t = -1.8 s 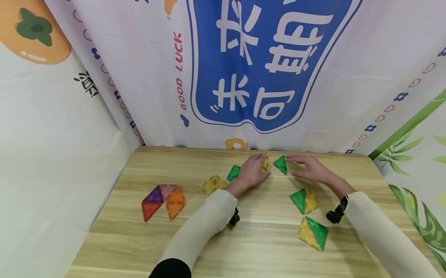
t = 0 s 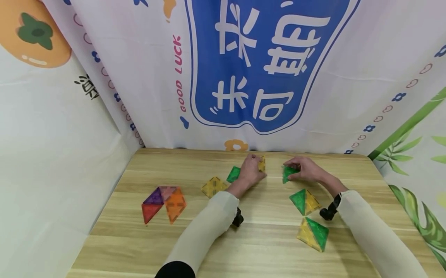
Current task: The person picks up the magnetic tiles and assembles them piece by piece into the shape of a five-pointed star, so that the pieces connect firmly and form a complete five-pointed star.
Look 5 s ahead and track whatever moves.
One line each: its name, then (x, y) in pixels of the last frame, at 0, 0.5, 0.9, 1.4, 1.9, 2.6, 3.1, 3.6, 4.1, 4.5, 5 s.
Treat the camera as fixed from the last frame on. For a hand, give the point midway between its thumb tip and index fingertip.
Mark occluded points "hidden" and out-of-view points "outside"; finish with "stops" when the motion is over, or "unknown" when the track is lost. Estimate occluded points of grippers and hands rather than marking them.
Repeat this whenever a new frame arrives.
yellow triangular magnetic tile: (262, 165) (261, 166) (262, 168) (266, 173) stops
green triangular magnetic tile: (288, 172) (285, 172) (284, 172) (278, 173) stops
left hand: (257, 167) (253, 164) (253, 166) (257, 170) (258, 171) (253, 173) (231, 178) (208, 184) (177, 190) (165, 195) (159, 198)
right hand: (279, 171) (280, 167) (280, 168) (275, 171) (273, 172) (272, 174) (254, 186) (232, 204) (213, 213) (197, 215) (177, 217)

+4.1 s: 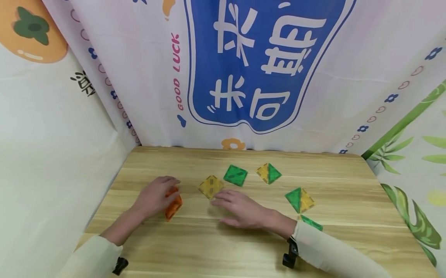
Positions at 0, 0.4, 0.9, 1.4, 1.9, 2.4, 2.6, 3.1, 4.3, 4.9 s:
red, purple, pink and orange tile assembly: (172, 202) (172, 202) (164, 196) (166, 200) (183, 212) (211, 217) (220, 217) (241, 212) (247, 211) (246, 212)
left hand: (174, 188) (162, 193) (155, 196) (158, 201) (175, 213) (199, 221) (208, 221) (227, 215) (230, 212) (227, 214)
right hand: (209, 211) (194, 213) (174, 215) (173, 220) (192, 235) (222, 239) (233, 238) (250, 233) (245, 214) (243, 216)

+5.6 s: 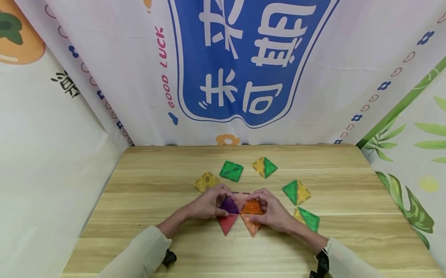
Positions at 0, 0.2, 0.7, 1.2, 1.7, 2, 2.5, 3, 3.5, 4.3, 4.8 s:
left hand: (226, 207) (226, 206) (227, 205) (229, 203) (231, 199) (230, 197) (229, 198) (229, 197) (228, 197) (228, 197) (228, 193)
right hand: (241, 209) (242, 209) (244, 206) (244, 203) (245, 201) (245, 201) (243, 200) (242, 198) (241, 200) (237, 201) (236, 204)

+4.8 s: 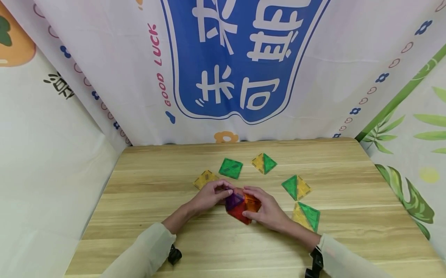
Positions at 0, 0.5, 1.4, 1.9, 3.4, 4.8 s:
green two-tile diamond: (231, 168) (231, 168) (231, 168) (232, 168) (239, 171) (251, 189)
left hand: (228, 190) (228, 196) (222, 182) (219, 164) (226, 167) (238, 186)
right hand: (236, 202) (237, 202) (236, 179) (231, 172) (238, 174) (250, 190)

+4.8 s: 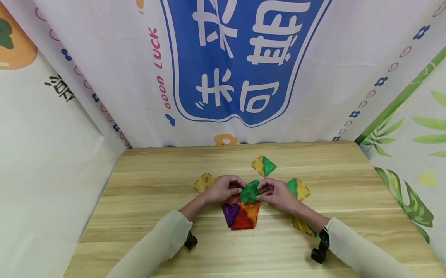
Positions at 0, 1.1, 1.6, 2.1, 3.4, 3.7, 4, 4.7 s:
green two-tile diamond: (251, 192) (255, 199) (253, 205) stops
yellow two-tile diamond: (204, 182) (204, 182) (204, 182) (206, 185) (212, 184) (214, 183) (219, 180) (236, 186)
left hand: (238, 189) (230, 204) (223, 199) (196, 181) (199, 181) (203, 180) (208, 178) (225, 180)
right hand: (250, 193) (251, 197) (242, 193) (219, 181) (210, 182) (212, 182) (218, 181) (237, 186)

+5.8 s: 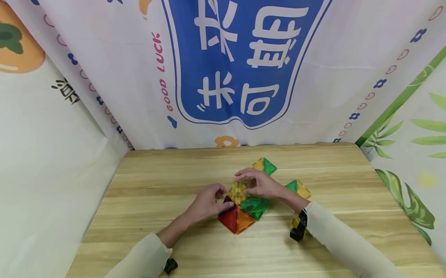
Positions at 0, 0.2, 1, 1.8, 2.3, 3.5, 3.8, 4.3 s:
red, purple, pink and orange tile assembly: (236, 215) (236, 215) (231, 204) (227, 199) stops
green two-tile diamond: (255, 207) (255, 207) (244, 213) (239, 212) stops
yellow two-tile diamond: (238, 192) (238, 193) (249, 194) stops
left hand: (224, 199) (227, 206) (226, 197) (260, 200) (283, 213) (290, 218) (290, 218) (286, 223)
right hand: (233, 186) (233, 188) (248, 191) (278, 200) (299, 211) (300, 224) stops

